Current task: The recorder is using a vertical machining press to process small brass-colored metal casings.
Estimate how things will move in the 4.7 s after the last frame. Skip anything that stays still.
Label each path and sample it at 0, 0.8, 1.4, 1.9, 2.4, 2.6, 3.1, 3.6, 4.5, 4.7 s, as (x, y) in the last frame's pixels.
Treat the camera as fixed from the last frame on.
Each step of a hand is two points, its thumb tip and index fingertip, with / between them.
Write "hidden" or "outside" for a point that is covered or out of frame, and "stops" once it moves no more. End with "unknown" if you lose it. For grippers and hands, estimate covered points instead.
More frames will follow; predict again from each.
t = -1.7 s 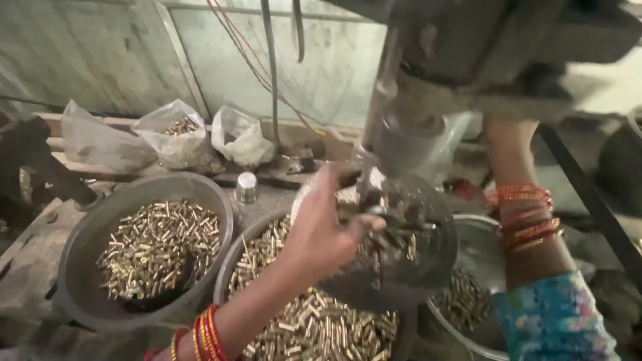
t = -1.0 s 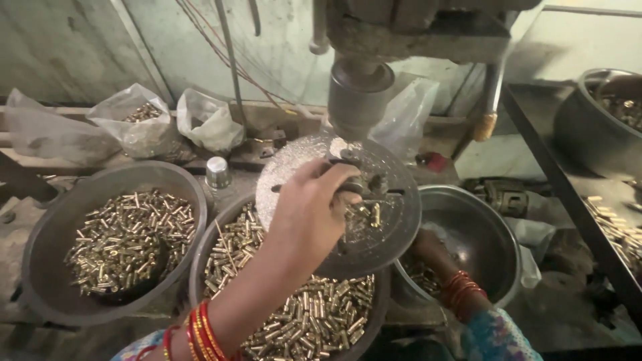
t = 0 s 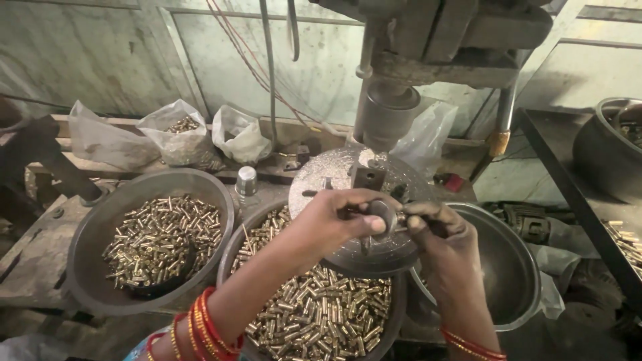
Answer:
round dark metal casing holder: (379, 217) (359, 203) (369, 193) (376, 207) (367, 198) (366, 204) (359, 214) (361, 218) (359, 213) (351, 200)
dark metal hand tool: (433, 225) (402, 212) (421, 229) hidden hidden hidden hidden (421, 218) (396, 219) (400, 218)
small brass casing: (400, 218) (381, 201) (379, 198) (378, 195) hidden hidden hidden hidden hidden hidden
small brass casing: hidden hidden hidden hidden hidden hidden hidden (400, 218) (371, 190) (366, 185)
left hand: (381, 227)/(393, 208) (359, 209)/(364, 198) (355, 199)/(344, 168) (367, 212)/(365, 155) (356, 208)/(369, 184) (364, 212)/(372, 191) (373, 226)/(377, 211) (364, 227)/(376, 209) (359, 211)/(363, 210) (350, 207)/(358, 188)
right hand: (410, 222)/(410, 211) (395, 226)/(397, 189) (407, 219)/(410, 203) (489, 88)/(506, 73) (448, 182)/(442, 179) (420, 272)/(414, 264) (423, 255)/(423, 245) (402, 222)/(408, 204) (377, 224)/(391, 183) (382, 215)/(397, 185)

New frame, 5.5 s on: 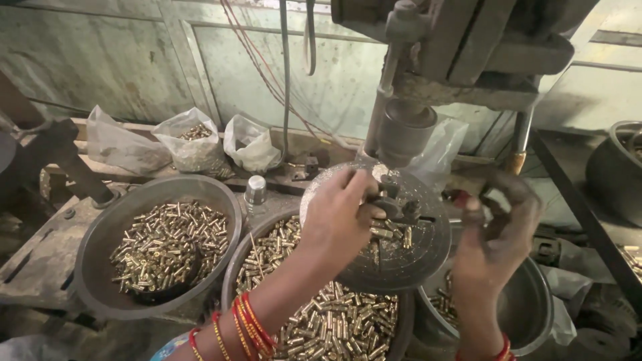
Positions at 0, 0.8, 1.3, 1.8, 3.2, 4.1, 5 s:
round dark metal casing holder: (383, 208) (385, 210) (380, 207) (384, 208) (358, 218) (383, 227) (395, 235)
steel press lever with brass-colored tip: (521, 138) (536, 121) hidden hidden (519, 137) stops
dark metal hand tool: (492, 206) (527, 143) hidden hidden hidden (451, 244) (439, 242)
left hand: (371, 208)/(369, 193) (391, 218)/(374, 155) (379, 213)/(374, 148) (382, 212)/(378, 156) (367, 229)/(369, 214) (386, 238)/(394, 225) (395, 244)/(400, 225)
right hand: (471, 194)/(495, 177) (509, 130)/(526, 100) (504, 104)/(513, 93) (501, 102)/(517, 86) (426, 297)/(422, 301) (427, 241)/(427, 224) (414, 234)/(408, 224)

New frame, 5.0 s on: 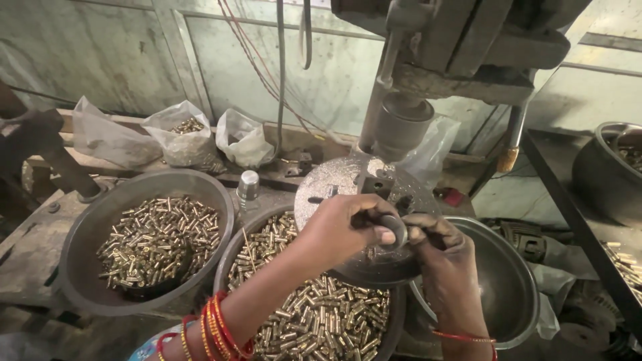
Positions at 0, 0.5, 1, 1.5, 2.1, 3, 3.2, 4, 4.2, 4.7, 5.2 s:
round dark metal casing holder: (392, 232) (394, 232) (399, 235) (401, 238) (398, 247) (387, 240) (384, 242) (367, 202) (381, 202) stops
dark metal hand tool: (434, 239) (436, 239) (436, 238) (435, 239) (435, 238) (440, 240) (439, 242) (431, 228) (430, 229) (502, 205) (498, 194)
small brass casing: hidden hidden hidden hidden hidden (407, 238) (402, 240) (378, 188) (379, 188) stops
left hand: (393, 240)/(397, 221) (395, 241)/(399, 224) (398, 243)/(402, 225) (402, 248)/(405, 229) (396, 254)/(403, 233) (385, 246)/(394, 229) (380, 245)/(389, 232) (365, 206)/(370, 191) (378, 208)/(381, 193) (374, 201)/(363, 144) (368, 205)/(368, 150)
right hand: (409, 231)/(404, 220) (412, 230)/(406, 220) (415, 232)/(412, 217) (417, 234)/(414, 216) (412, 236)/(414, 213) (413, 236)/(417, 223) (412, 239)/(417, 225) (415, 228)/(414, 212) (414, 228)/(413, 211) (484, 190)/(549, 166) (483, 82)/(498, 63)

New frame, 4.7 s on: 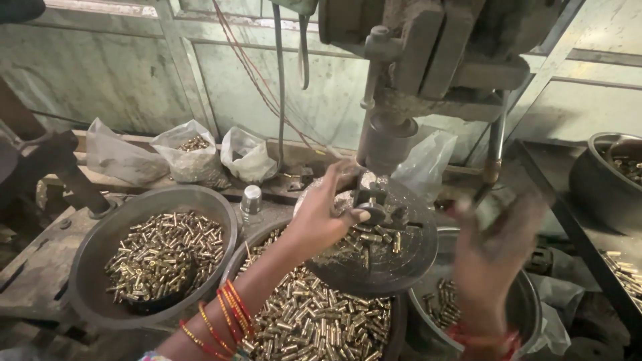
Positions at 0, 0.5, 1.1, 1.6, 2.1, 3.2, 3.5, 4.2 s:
round dark metal casing holder: (369, 214) (369, 215) (367, 212) (371, 214) (370, 217) (335, 226) (343, 235) (351, 215)
steel press lever with brass-colored tip: (495, 148) (495, 150) (496, 153) (478, 146) stops
dark metal hand tool: (485, 216) (485, 206) (484, 197) hidden hidden (411, 235) (395, 245) (400, 226)
small brass casing: hidden hidden hidden hidden hidden (382, 222) (364, 238) (362, 201)
left hand: (366, 214)/(354, 160) (359, 217)/(358, 166) (358, 217)/(370, 197) (371, 219)/(375, 202) (367, 219)/(377, 208) (336, 233)/(346, 217) (345, 242)/(355, 229) (349, 225)/(360, 208)
right hand: (467, 202)/(527, 177) (469, 99)/(482, 82) (473, 174)/(473, 165) (437, 293)/(430, 284) (406, 276)/(401, 275) (390, 228)/(394, 216) (372, 243)/(371, 231) (388, 229)/(390, 212)

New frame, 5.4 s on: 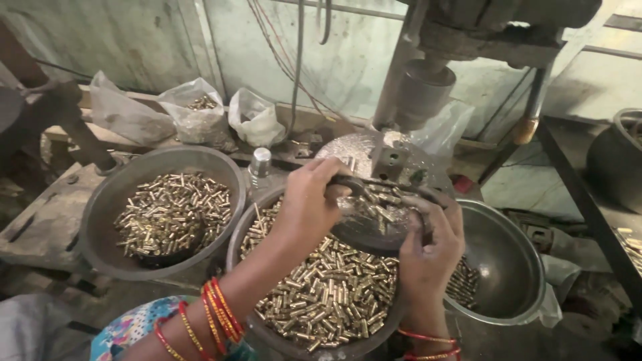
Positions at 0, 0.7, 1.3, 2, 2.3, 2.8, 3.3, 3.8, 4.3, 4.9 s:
round dark metal casing holder: (346, 185) (368, 188) (390, 182) (390, 181) (389, 179) (392, 179) (391, 182) (387, 198) (390, 209) (386, 207)
dark metal hand tool: (416, 199) (417, 204) (418, 211) hidden hidden hidden hidden hidden (447, 220) (446, 217)
small brass casing: hidden (380, 173) (385, 171) (392, 169) (395, 168) hidden hidden hidden hidden hidden
left hand: (351, 203)/(349, 178) (362, 192)/(372, 181) (372, 195)/(385, 171) (391, 181)/(379, 129) (390, 183)/(384, 138) (385, 185)/(398, 168) (379, 189)/(395, 173) (395, 207)/(405, 190) (392, 218)/(400, 201) (388, 213)/(397, 200)
right hand: (415, 217)/(408, 196) (409, 213)/(413, 185) (404, 211)/(411, 191) (506, 66)/(531, 45) (537, 68)/(534, 47) (469, 176)/(463, 162) (427, 253)/(425, 246) (442, 229)/(446, 215) (421, 215)/(421, 204) (418, 211)/(420, 204)

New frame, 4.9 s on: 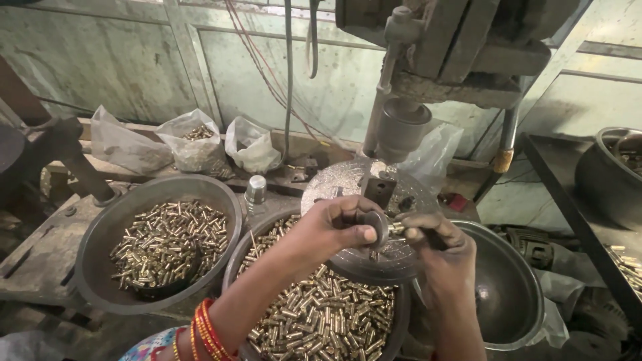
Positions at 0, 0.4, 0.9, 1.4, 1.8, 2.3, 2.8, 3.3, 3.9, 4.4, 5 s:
round dark metal casing holder: (372, 229) (370, 220) (376, 208) (379, 206) (378, 205) (385, 200) (387, 200) (372, 205) (373, 207) (376, 238) (373, 236)
steel press lever with brass-colored tip: (508, 138) (508, 138) (508, 138) (508, 138) (512, 115) (509, 122) (507, 131) (504, 141) stops
dark metal hand tool: (432, 238) (414, 231) (419, 234) (459, 225) (494, 123) hidden hidden hidden hidden (459, 252) (446, 238)
small brass casing: (395, 230) (384, 208) (379, 194) (381, 192) (382, 190) (384, 188) hidden hidden hidden hidden hidden
left hand: (375, 235)/(384, 221) (371, 228)/(376, 213) (364, 210)/(372, 200) (376, 206)/(356, 147) (377, 206)/(361, 148) (381, 202)/(369, 151) (376, 203)/(367, 159) (364, 214)/(377, 192) (366, 213)/(380, 198) (379, 248)/(390, 226) (366, 242)/(381, 220)
right hand: (405, 232)/(407, 224) (395, 229)/(394, 211) (401, 229)/(397, 215) (441, 212)/(449, 202) (478, 125)/(492, 105) (494, 103)/(500, 94) (482, 125)/(474, 113) (436, 287)/(432, 281) (408, 306)/(401, 299) (448, 261)/(446, 246) (429, 234)/(426, 214)

